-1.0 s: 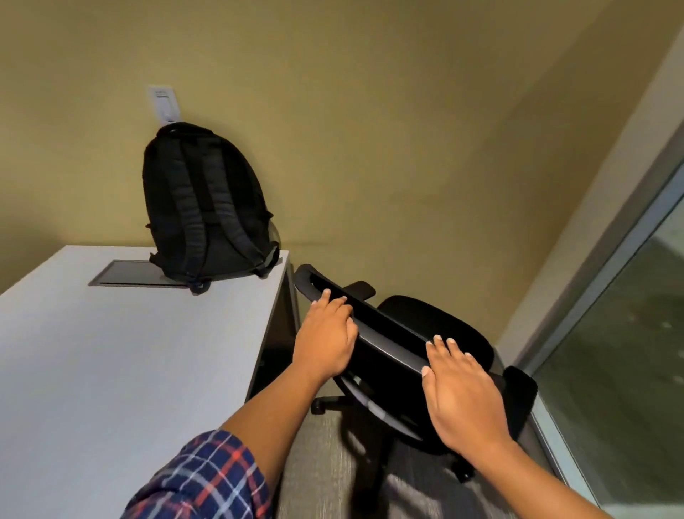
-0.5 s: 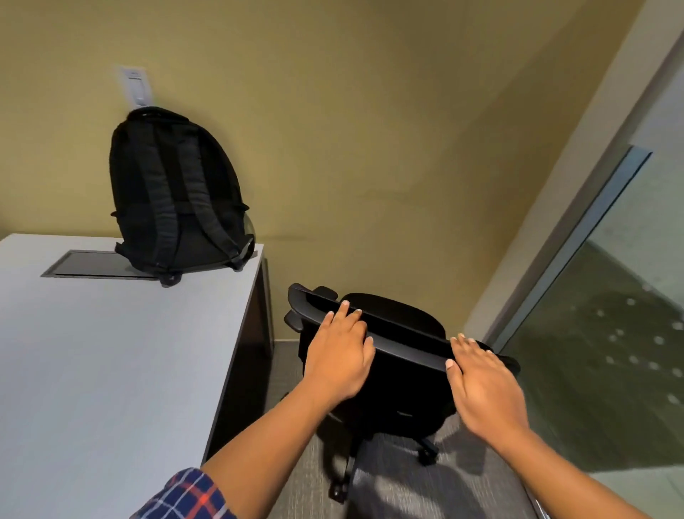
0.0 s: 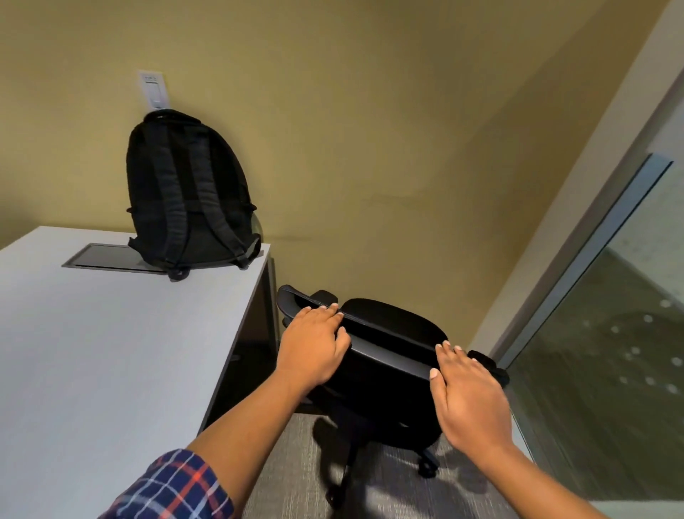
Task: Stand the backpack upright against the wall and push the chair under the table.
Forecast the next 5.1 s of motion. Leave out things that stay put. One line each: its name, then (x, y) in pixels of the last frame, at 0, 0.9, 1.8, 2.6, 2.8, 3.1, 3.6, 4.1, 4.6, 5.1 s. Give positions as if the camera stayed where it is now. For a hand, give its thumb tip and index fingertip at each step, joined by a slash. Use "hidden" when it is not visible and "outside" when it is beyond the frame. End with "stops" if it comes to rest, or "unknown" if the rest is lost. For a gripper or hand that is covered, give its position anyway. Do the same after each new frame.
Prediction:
black office chair: (385, 372) (426, 406) outside (357, 498) (381, 453) (389, 427) (379, 418) (350, 439) (300, 469) (255, 477)
left hand: (346, 326)/(343, 309) (391, 404)/(378, 409) outside outside (374, 514)/(327, 517) (386, 473)/(338, 481) (371, 459)/(326, 471) (325, 476)/(273, 489) (263, 501)/(207, 514) (206, 516)/outside
right hand: (434, 368)/(439, 351) (501, 390)/(481, 376) (456, 470)/(421, 439) (403, 393)/(371, 389) (400, 368)/(371, 367) (392, 343)/(365, 347) (374, 338)/(347, 339) (338, 346)/(310, 348) (296, 354)/(270, 354) (254, 353)/(228, 352)

